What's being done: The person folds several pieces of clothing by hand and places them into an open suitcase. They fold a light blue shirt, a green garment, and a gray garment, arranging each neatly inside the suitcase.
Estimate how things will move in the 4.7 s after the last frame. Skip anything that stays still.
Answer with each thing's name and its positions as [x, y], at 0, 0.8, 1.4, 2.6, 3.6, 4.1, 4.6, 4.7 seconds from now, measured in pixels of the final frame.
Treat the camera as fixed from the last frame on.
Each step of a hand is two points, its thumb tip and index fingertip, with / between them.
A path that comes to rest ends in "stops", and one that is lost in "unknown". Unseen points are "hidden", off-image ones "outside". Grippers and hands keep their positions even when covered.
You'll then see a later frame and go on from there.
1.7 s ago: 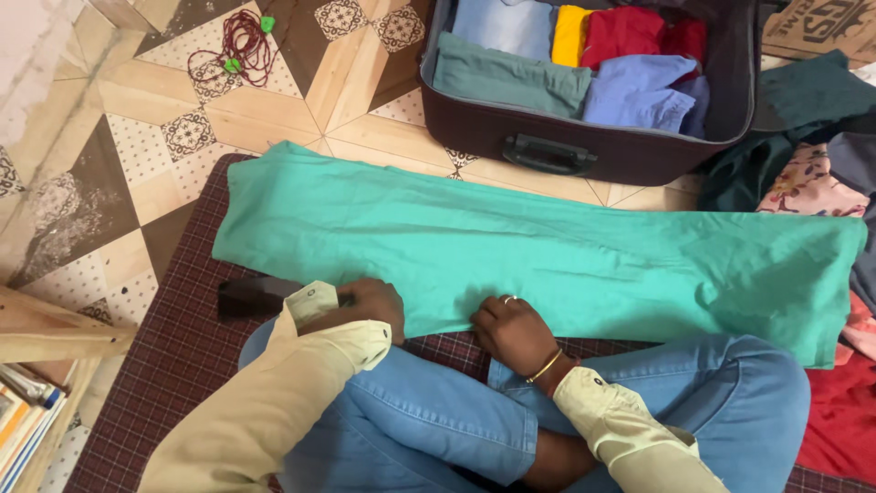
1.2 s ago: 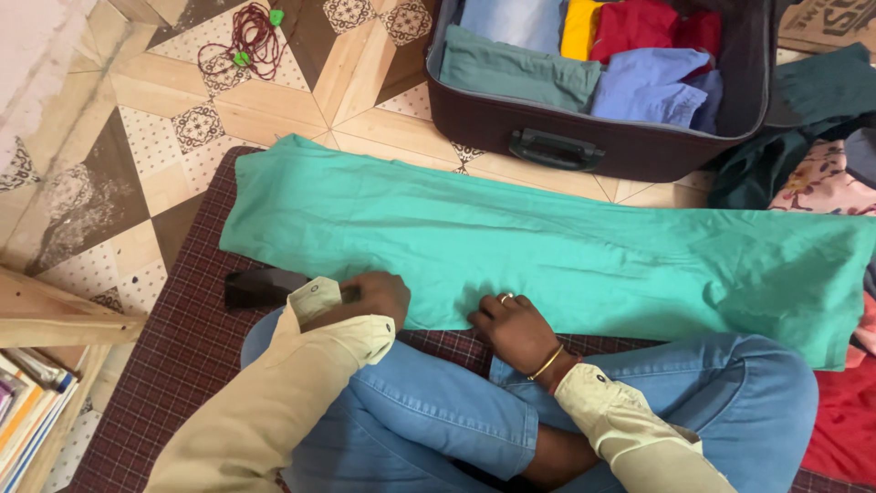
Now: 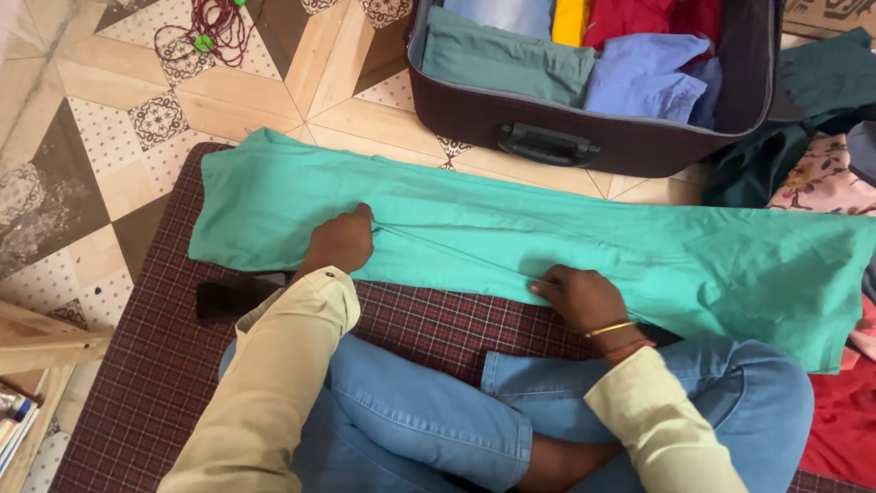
mint green trousers: [531, 244] [509, 238] [503, 232] [496, 242] [521, 241] [525, 237] stops
left hand: [360, 233]/[363, 220] [385, 246]/[358, 223] [513, 290]/[518, 265] [639, 310]/[626, 293] [699, 325]/[687, 310] [696, 319]/[679, 309] [696, 337]/[714, 310] [709, 335]/[736, 299]
right hand: [534, 288]/[547, 287] [626, 307]/[622, 292] [671, 318]/[657, 300] [802, 325]/[787, 306] [852, 351]/[839, 323] [832, 352]/[820, 330] outside outside

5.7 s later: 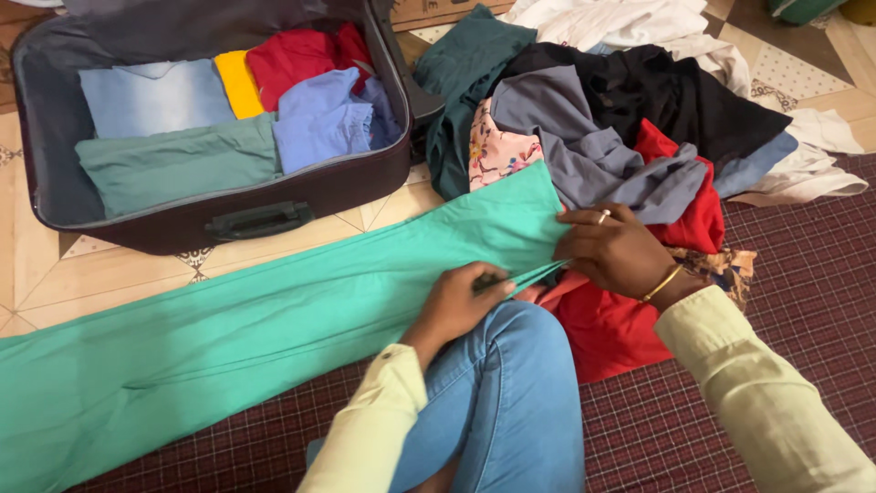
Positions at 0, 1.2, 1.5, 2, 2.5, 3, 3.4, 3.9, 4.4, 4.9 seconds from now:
mint green trousers: [281, 318] [275, 320] [271, 321] [269, 326] [270, 324] [221, 354] [191, 357] [177, 363] [157, 361] [153, 360]
left hand: [512, 287]/[503, 276] [454, 322]/[467, 305] [462, 327]/[466, 284] [551, 309]/[552, 303] [485, 274]/[481, 250] [491, 311]/[484, 298] [350, 265]/[372, 262] [320, 308]/[282, 257] [237, 369]/[211, 307] [233, 377]/[201, 311]
right hand: [574, 268]/[561, 259] [526, 213]/[540, 191] [532, 201]/[546, 187] [525, 192]/[537, 180] [528, 219]/[532, 192] [439, 233]/[438, 211] [366, 274]/[361, 263] [391, 361]/[334, 293] [390, 315]/[348, 282] [383, 329]/[342, 300]

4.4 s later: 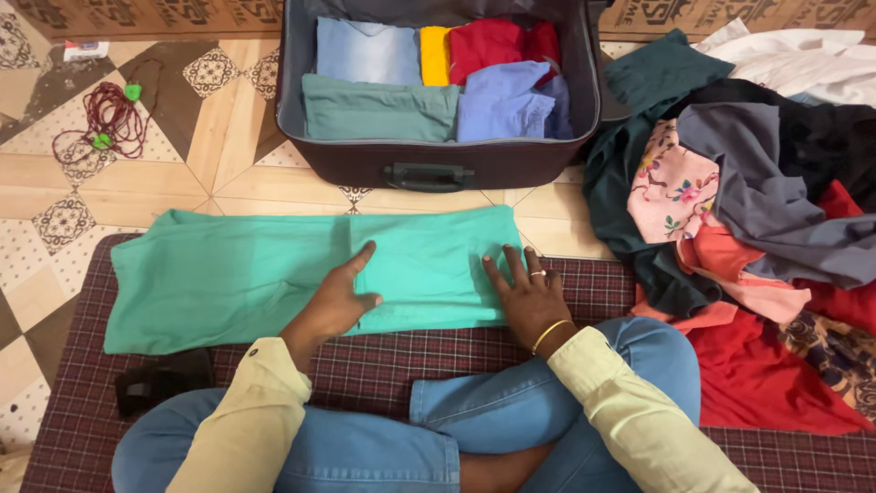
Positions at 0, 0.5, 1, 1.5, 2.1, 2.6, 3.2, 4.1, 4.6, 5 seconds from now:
mint green trousers: [322, 271] [315, 270] [316, 273] [311, 272] [321, 277] [344, 275] [354, 275] [414, 273] [354, 276] [352, 281]
left hand: [379, 300]/[371, 241] [364, 307]/[356, 243] [385, 286]/[354, 237] [371, 239]/[343, 195] [468, 288]/[413, 240] [477, 336]/[468, 266] [466, 310]/[478, 268] [540, 315]/[522, 275] [403, 318]/[398, 303] [373, 332]/[354, 303]
right hand: [515, 299]/[487, 256] [506, 309]/[477, 270] [507, 267]/[527, 243] [494, 259]/[523, 255] [505, 250]/[518, 237] [536, 255]/[541, 255] [542, 230]/[536, 227] [578, 192]/[579, 195] [407, 219]/[422, 197] [417, 271]/[410, 235]

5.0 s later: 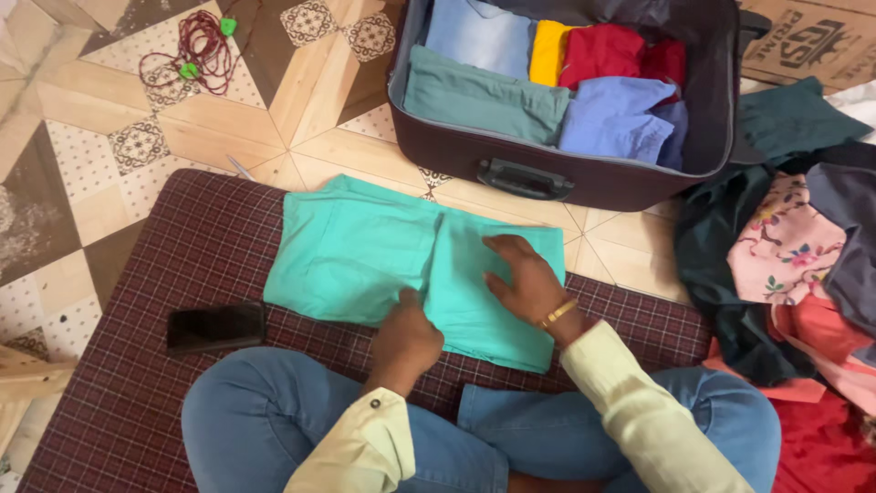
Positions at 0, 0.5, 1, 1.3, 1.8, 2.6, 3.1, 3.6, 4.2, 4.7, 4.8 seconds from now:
mint green trousers: [418, 271] [411, 271] [414, 268] [412, 267] [433, 275] [501, 280] [451, 279] [456, 258] [450, 281] stops
left hand: [427, 326]/[411, 293] [438, 310]/[455, 270] [433, 302]/[442, 256] [457, 308]/[445, 263] [494, 350]/[511, 294] [563, 356]/[536, 301] [489, 325]/[469, 307] [418, 323]/[412, 317] [421, 314]/[382, 324] [431, 305]/[388, 307] [437, 311]/[387, 307]
right hand: [487, 276]/[487, 238] [546, 265]/[568, 248] [543, 258]/[565, 235] [534, 266]/[551, 262] [554, 287]/[564, 286] [615, 257]/[612, 241] [498, 232]/[519, 219] [396, 249]/[419, 229] [524, 305]/[536, 286] [508, 300]/[515, 287] [503, 304]/[502, 294]

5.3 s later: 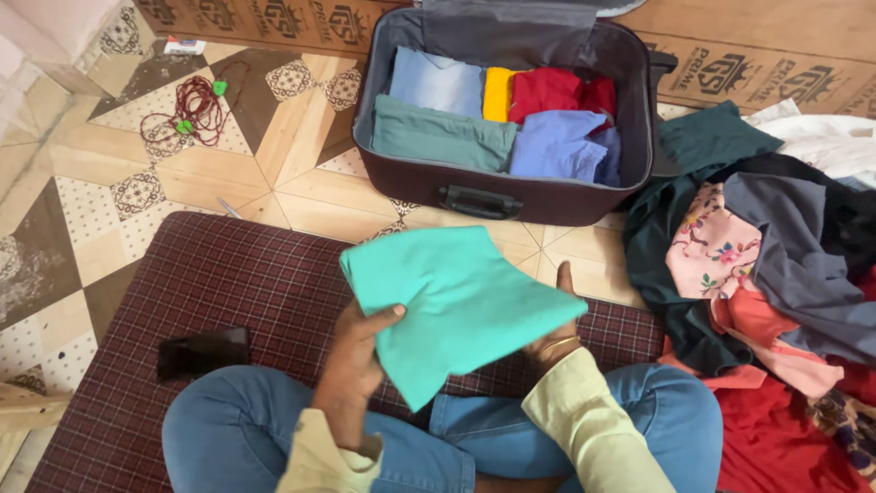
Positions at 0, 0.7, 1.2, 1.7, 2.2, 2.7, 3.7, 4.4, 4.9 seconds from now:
mint green trousers: [452, 308] [473, 294] [490, 279] [496, 276] [528, 180] [507, 61] [510, 89] stops
left hand: [401, 311]/[398, 282] [427, 316]/[414, 275] [421, 257]/[431, 246] [438, 274]/[443, 244] [453, 197]/[448, 136] [451, 83]/[448, 46] [293, 266]/[286, 265] [329, 257]/[325, 223] [351, 256]/[353, 234]
right hand: [567, 268]/[507, 276] [522, 300]/[522, 265] [554, 278]/[552, 246] [545, 277]/[540, 261] [588, 196]/[586, 181] [552, 67]/[558, 50] [629, 300]/[634, 280] [574, 305]/[597, 251] [558, 295]/[574, 259]

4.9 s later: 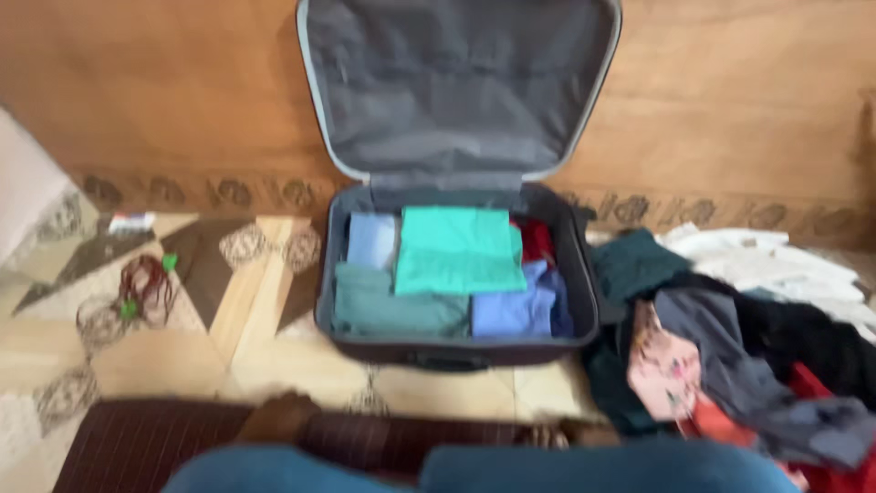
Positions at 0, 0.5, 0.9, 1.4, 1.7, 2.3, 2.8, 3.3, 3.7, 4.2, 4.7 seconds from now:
dark open suitcase: [458, 264] [458, 264] [458, 264] [469, 293] [443, 288] [435, 284] stops
gray garment: [746, 377] [746, 377] [746, 377] [746, 377] [746, 377] [746, 377] [746, 377] [746, 377] [744, 415] [755, 395] [683, 435]
pink floral garment: [664, 367] [664, 367] [664, 367] [664, 367] [664, 367] [664, 367] [668, 380] [653, 373] [629, 383] [663, 372] hidden
left hand: [324, 450]/[325, 419] [313, 282]/[302, 275] [276, 329]/[269, 327] [437, 400]/[424, 382] [410, 387]/[412, 370] [435, 368]/[445, 360] [617, 425]/[629, 413] [674, 407]/[670, 359] [639, 372]/[640, 363] [685, 330]/[687, 325] [672, 371]/[671, 362]

